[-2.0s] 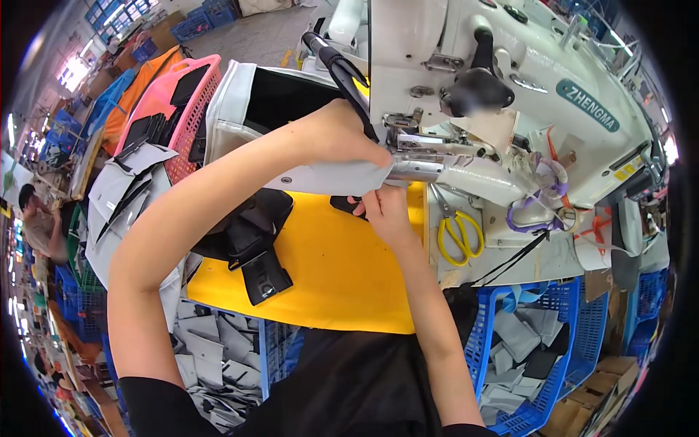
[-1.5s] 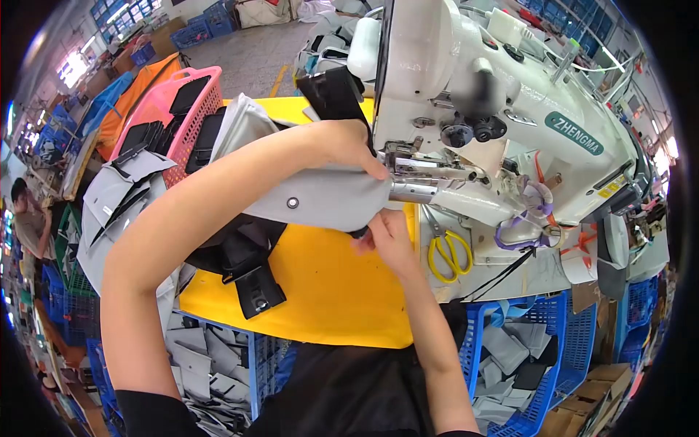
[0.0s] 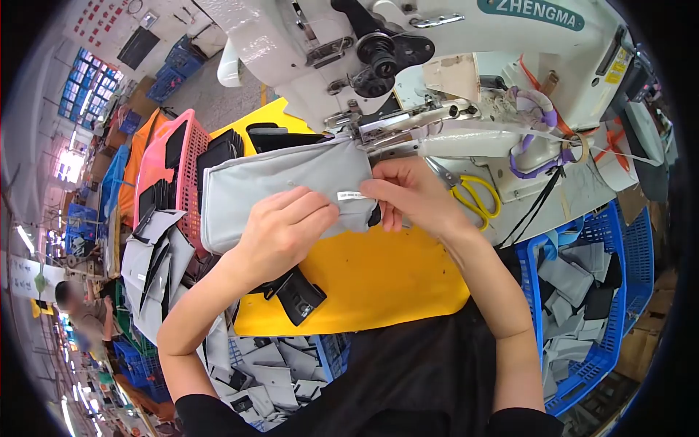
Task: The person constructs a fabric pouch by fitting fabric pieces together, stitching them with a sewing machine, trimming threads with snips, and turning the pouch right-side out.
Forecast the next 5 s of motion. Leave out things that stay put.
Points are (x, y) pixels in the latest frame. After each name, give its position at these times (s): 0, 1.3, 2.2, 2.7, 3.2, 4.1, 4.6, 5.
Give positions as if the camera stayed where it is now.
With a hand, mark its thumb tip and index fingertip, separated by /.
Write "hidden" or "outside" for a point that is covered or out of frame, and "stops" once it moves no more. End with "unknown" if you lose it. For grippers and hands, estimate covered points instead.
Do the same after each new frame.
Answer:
light gray fabric pouch: (286, 191) (322, 216) (294, 198) (279, 170) (262, 160) (289, 197) (281, 181) (277, 173)
left hand: (323, 222)/(326, 210) (303, 194)/(353, 176) (330, 210)/(341, 174) (317, 174)/(329, 149) (316, 164)/(328, 141) (248, 156)/(240, 141) (201, 197)/(186, 176) (329, 259)/(332, 249)
right hand: (362, 188)/(371, 205) (384, 194)/(383, 187) (373, 194)/(378, 197) (363, 175)/(369, 178) (333, 182)/(346, 195) (350, 173)/(365, 203) (374, 164)/(389, 191) (611, 139)/(602, 159)

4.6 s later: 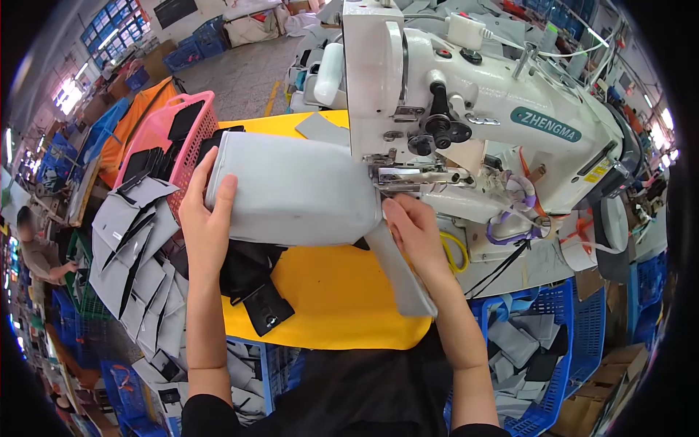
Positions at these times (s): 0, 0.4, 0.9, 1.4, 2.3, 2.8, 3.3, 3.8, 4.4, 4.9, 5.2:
light gray fabric pouch: (295, 191) (293, 183) (292, 174) (285, 167) (267, 201) (267, 193) (267, 185) (274, 190) (271, 180) (286, 171) (290, 168)
purple and white wrapped cutting tool: (520, 189) (520, 189) (520, 189) (520, 189) (522, 224) (398, 241) (458, 268) (525, 186) stops
left hand: (231, 180)/(217, 155) (318, 273)/(323, 265) (304, 187)/(334, 174) (307, 189)/(333, 175) (278, 211)/(297, 185) unknown
right hand: (387, 202)/(391, 227) (575, 223)/(564, 237) (638, 122)/(641, 123) (640, 174)/(636, 163) (506, 222)/(519, 208) (389, 246)/(399, 230) (453, 265)/(462, 250) (526, 185)/(530, 180) (372, 207)/(368, 196) (391, 205)/(393, 201) (390, 206)/(392, 202)

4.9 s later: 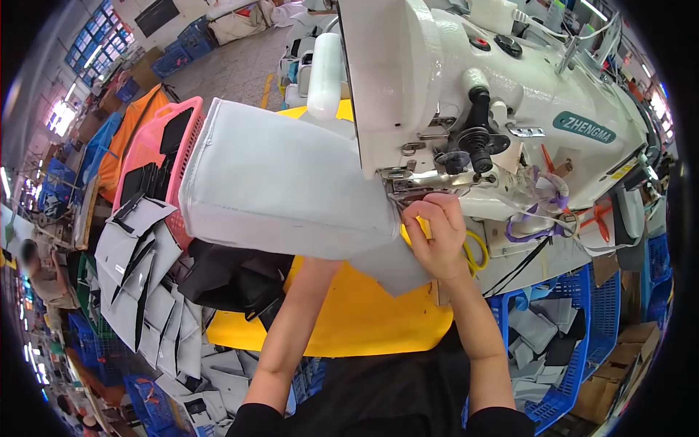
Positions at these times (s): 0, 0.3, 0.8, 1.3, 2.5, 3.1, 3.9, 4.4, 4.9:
light gray fabric pouch: (286, 184) (292, 178) (300, 158) (302, 154) (271, 68) outside hidden hidden hidden
light gray binding tape: (562, 226) (562, 226) hidden hidden hidden hidden (483, 183) (501, 176) (512, 180)
left hand: (317, 202)/(339, 182) (312, 192)/(335, 174) (326, 176)/(341, 160) (327, 171)/(344, 153) (277, 81)/(301, 69) (279, 81)/(292, 74) (375, 212)/(371, 206) (378, 179)/(375, 170) (379, 190)/(375, 184)
right hand: (408, 214)/(410, 212) (408, 215)/(410, 212) (624, 211)/(620, 202) (655, 160)/(654, 148) (436, 160)/(436, 146) (446, 161)/(447, 150) (472, 198)/(472, 186) (471, 198)/(477, 197) (490, 214)/(488, 220)

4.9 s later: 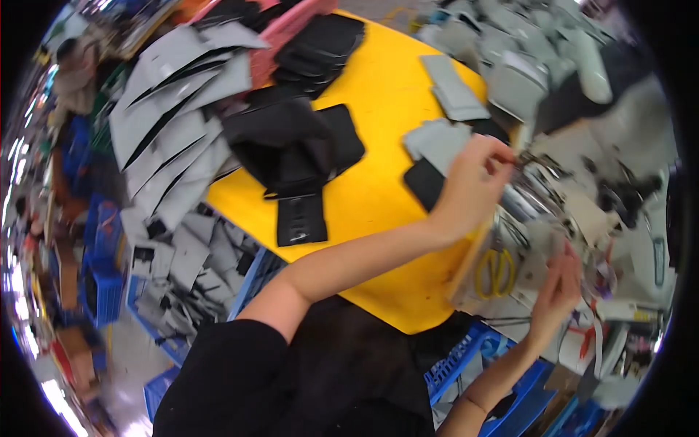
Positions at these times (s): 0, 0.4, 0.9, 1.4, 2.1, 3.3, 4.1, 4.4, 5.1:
black pouch with gray lining: (282, 142) (282, 142) (282, 148) (294, 186) (344, 208) (375, 243) (378, 240) (376, 244) (367, 275)
light gray binding tape: (568, 249) (583, 288) (561, 280) stops
small white label: hidden hidden hidden (377, 165) (423, 199) (427, 250) (437, 308) (416, 319) (442, 298)
left hand: (505, 169)/(505, 162) (419, 175)/(427, 158) (241, 142)/(237, 111) (236, 160)/(230, 156) (320, 189)/(334, 173) (345, 270)/(356, 262) (331, 258)/(350, 251) (338, 254)/(343, 239) (344, 300)/(370, 274)
right hand: (560, 261)/(553, 263) (575, 295)/(575, 287) (442, 290)/(445, 287) (406, 310)/(410, 302) (410, 296)/(421, 279) (400, 286)/(402, 269) (424, 310)/(417, 280) (421, 289)/(400, 276) (420, 278)/(406, 268)

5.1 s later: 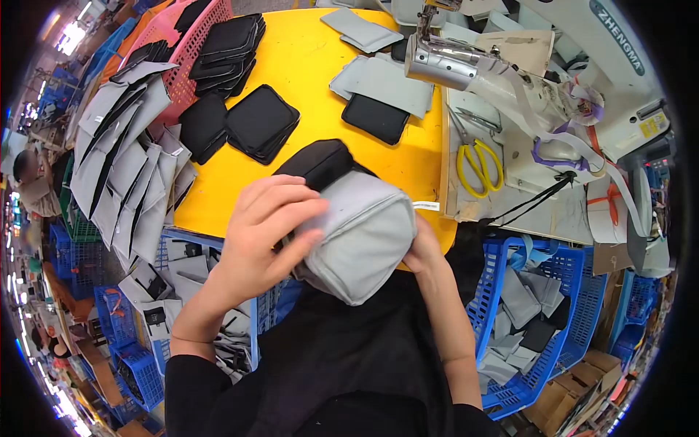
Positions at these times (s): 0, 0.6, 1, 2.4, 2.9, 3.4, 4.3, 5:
black pouch with gray lining: (344, 224) (362, 252) (377, 292) (381, 278) (376, 270) (354, 244) (347, 230) (344, 219)
small metal thread snips: (478, 120) (478, 120) (478, 120) (478, 120) (478, 120) (478, 120) (436, 229) (379, 229)
small white label: (426, 205) (393, 288) (376, 340) (381, 345) (358, 342) (303, 275) hidden hidden
left hand: (310, 240)/(318, 194) (339, 260)/(345, 227) (324, 292)/(335, 269) (342, 253)/(358, 250) (339, 290)/(352, 249) (302, 209)/(324, 203) (335, 267)/(338, 250) (348, 239)/(345, 224)
right hand: (400, 203)/(382, 201) (408, 203)/(400, 202) (446, 259)/(442, 252) (388, 243)/(387, 248) (416, 232)/(413, 234) (448, 174)/(448, 166) (422, 218)/(422, 207) (384, 238)/(386, 222)

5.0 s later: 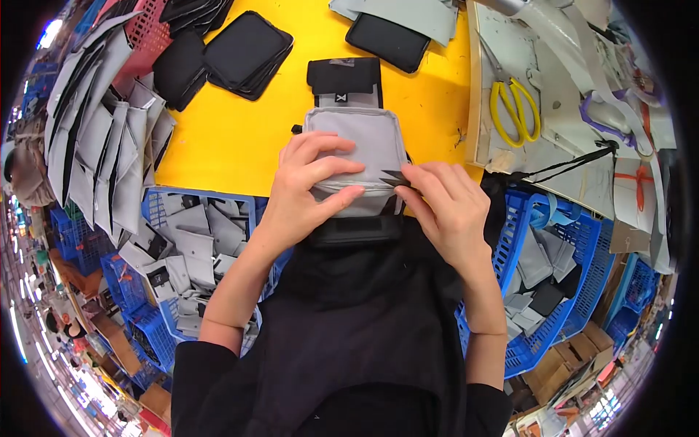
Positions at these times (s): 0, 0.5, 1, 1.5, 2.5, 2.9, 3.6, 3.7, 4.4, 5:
black pouch with gray lining: (352, 164) (355, 172) (361, 173) (366, 171) (367, 169) (369, 171) (366, 170) (367, 169) (366, 160) (367, 159)
small metal thread snips: (398, 178) (392, 182) (395, 183) (399, 177) (396, 175) (395, 181) (391, 190) (394, 191) (417, 196) (404, 200)
small white label: hidden hidden hidden hidden hidden hidden hidden hidden (371, 184) (294, 128)
left hand: (356, 190)/(352, 170) (363, 180)/(358, 170) (362, 177)/(359, 170) (373, 170)/(366, 166) (371, 171)/(363, 166) (367, 174)/(359, 169) (358, 180)/(356, 170) (355, 182)/(353, 171) (350, 177)/(345, 166) (332, 170)/(335, 162)
right hand: (404, 190)/(408, 171) (406, 193)/(407, 178) (408, 195)/(411, 177) (412, 190)/(414, 173) (406, 187)/(412, 174) (402, 191)/(412, 179) (394, 199)/(404, 192) unknown

